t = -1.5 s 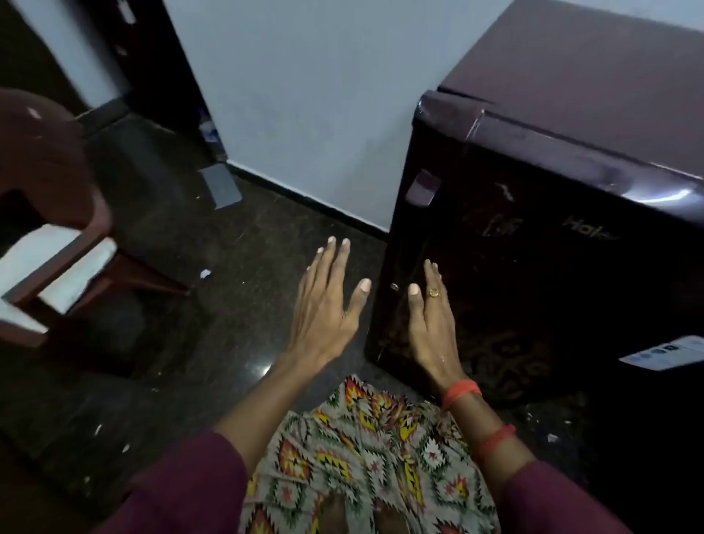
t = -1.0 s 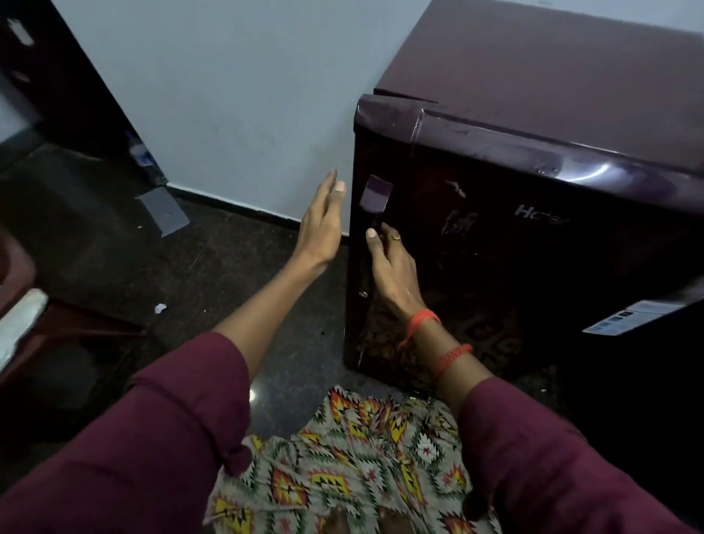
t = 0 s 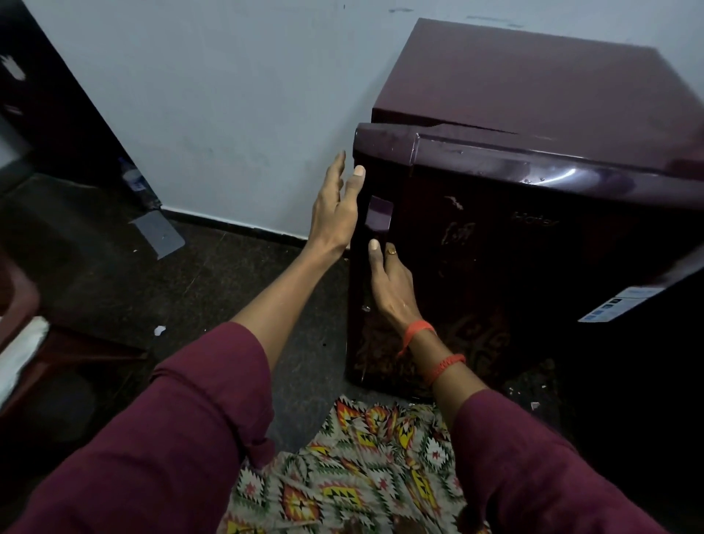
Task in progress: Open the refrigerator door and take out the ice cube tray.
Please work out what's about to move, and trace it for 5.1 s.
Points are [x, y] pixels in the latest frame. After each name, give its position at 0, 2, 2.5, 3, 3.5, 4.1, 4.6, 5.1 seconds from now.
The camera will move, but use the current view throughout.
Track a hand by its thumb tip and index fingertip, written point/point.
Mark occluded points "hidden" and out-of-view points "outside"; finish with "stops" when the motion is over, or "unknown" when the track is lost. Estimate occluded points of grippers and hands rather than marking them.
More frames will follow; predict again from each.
maroon refrigerator door: [495, 281] [618, 426] [633, 398] [664, 421] [654, 412] [667, 406] [673, 408] [679, 417]
left hand: [362, 169]/[343, 152] outside unknown
right hand: [373, 241]/[382, 240] outside outside outside outside outside outside outside

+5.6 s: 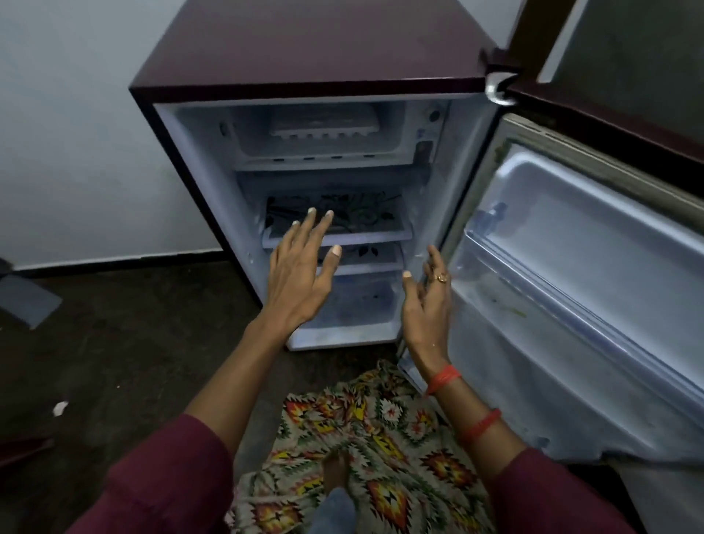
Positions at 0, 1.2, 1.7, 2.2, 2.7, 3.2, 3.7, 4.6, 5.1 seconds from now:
white ice cube tray: [324, 121] hidden hidden [320, 129] [319, 144] [317, 168] [295, 230] [136, 514] outside

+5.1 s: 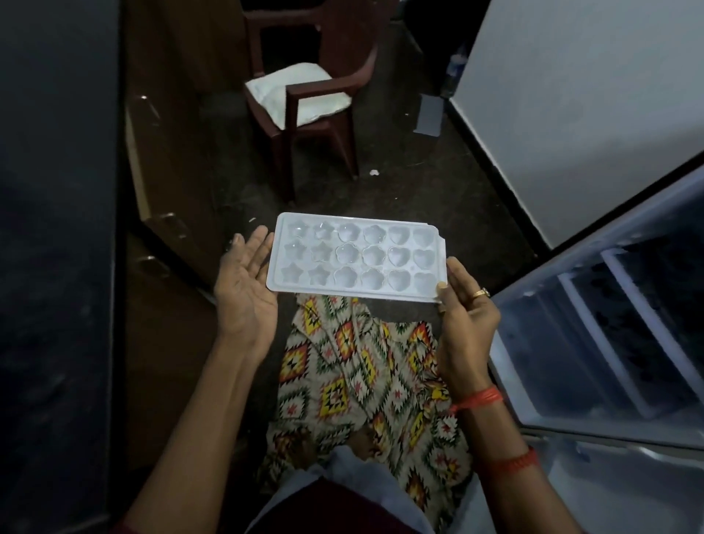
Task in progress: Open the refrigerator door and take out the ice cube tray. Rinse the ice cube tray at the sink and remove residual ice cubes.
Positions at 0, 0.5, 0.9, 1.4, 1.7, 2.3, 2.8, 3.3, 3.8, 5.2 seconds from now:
white ice cube tray: [357, 258] [215, 301] [93, 357] outside outside outside outside outside outside outside
left hand: [241, 234]/[255, 231] [46, 333]/[93, 309] outside outside outside outside outside outside outside outside
right hand: [440, 286]/[450, 263] [318, 299]/[321, 274] [203, 303]/[198, 275] [25, 448]/outside outside outside outside outside outside outside

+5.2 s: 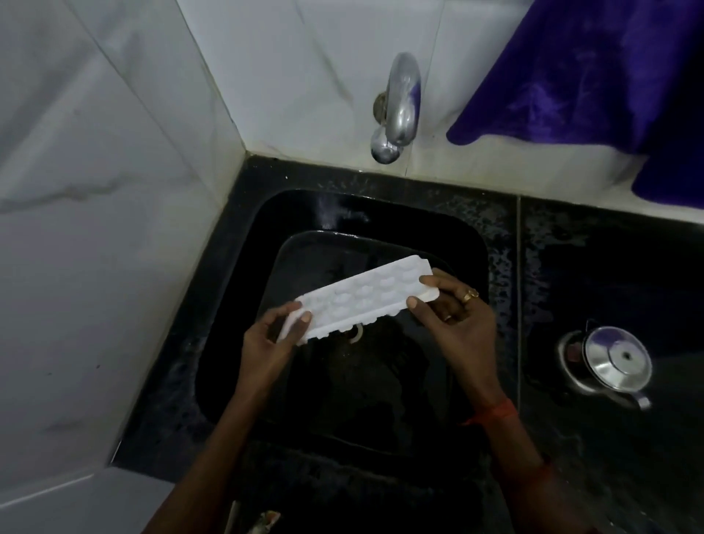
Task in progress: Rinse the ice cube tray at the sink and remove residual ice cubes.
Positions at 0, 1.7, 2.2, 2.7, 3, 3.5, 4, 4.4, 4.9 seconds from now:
white ice cube tray: [361, 298] [353, 271] [358, 272] [367, 276] [374, 284] [362, 285] [377, 270] [372, 263] [385, 273]
left hand: [309, 317]/[306, 309] [333, 277]/[341, 268] [337, 280]/[346, 270] [342, 277]/[353, 276] [351, 278]/[361, 280] [318, 264]/[352, 275] [327, 245]/[377, 249] [304, 237]/[358, 237] [311, 241]/[369, 243]
right hand: [411, 304]/[420, 287] [382, 157]/[389, 155] [377, 152]/[396, 153] [382, 162]/[382, 166] [368, 239]/[379, 210] [342, 291]/[353, 255] [358, 282]/[369, 246] [348, 269]/[351, 231] [346, 242]/[359, 212]

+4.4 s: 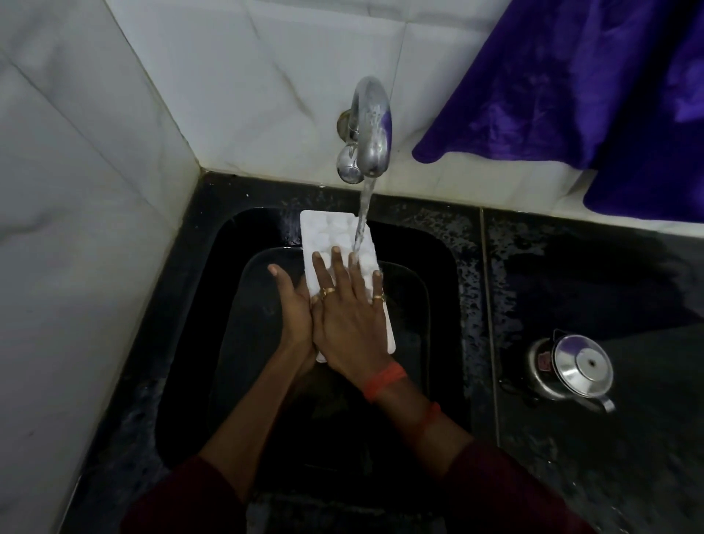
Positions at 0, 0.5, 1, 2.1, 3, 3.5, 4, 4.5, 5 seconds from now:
white ice cube tray: [345, 286] [360, 297] [373, 295] [348, 281] [338, 261] [345, 286] [346, 286] [344, 288] [379, 290]
left hand: [272, 265]/[329, 259] [280, 270]/[341, 266] [297, 268]/[355, 264] [317, 265]/[343, 276] [307, 262]/[325, 269] [283, 247]/[316, 265] [308, 260]/[318, 266] [268, 280]/[295, 275] [304, 256]/[338, 264]
right hand: [321, 296]/[322, 255] [317, 266]/[328, 233] [331, 285]/[347, 251] [353, 316]/[373, 274] [376, 295]/[380, 262] [372, 321]/[355, 290] [377, 338]/[382, 300] [408, 300]/[417, 279] [449, 295]/[455, 275]

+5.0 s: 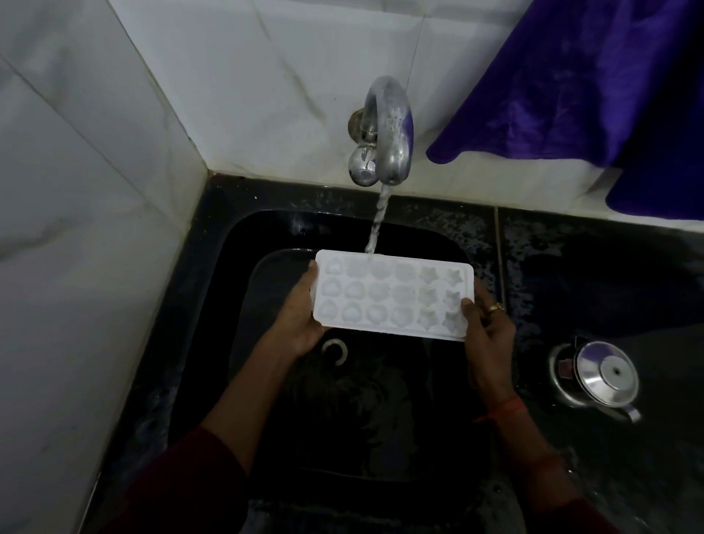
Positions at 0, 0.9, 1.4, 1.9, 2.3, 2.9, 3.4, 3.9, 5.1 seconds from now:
white ice cube tray: [393, 295] [337, 289] [362, 286] [343, 299] [338, 293] [343, 307] [341, 312] [332, 319] [324, 340]
left hand: [315, 261]/[350, 268] [258, 263]/[290, 271] [280, 267]/[311, 274] [264, 275]/[289, 285] [257, 283]/[290, 288] [254, 292]/[288, 297] [252, 297]/[288, 303] [246, 301]/[276, 307] [233, 319]/[266, 325]
right hand: [465, 300]/[470, 279] [405, 289]/[409, 267] [432, 282]/[435, 261] [412, 297]/[413, 277] [417, 256]/[406, 253] [351, 163]/[350, 172] [379, 159]/[354, 164] [391, 272]/[385, 265] [381, 338]/[384, 318]

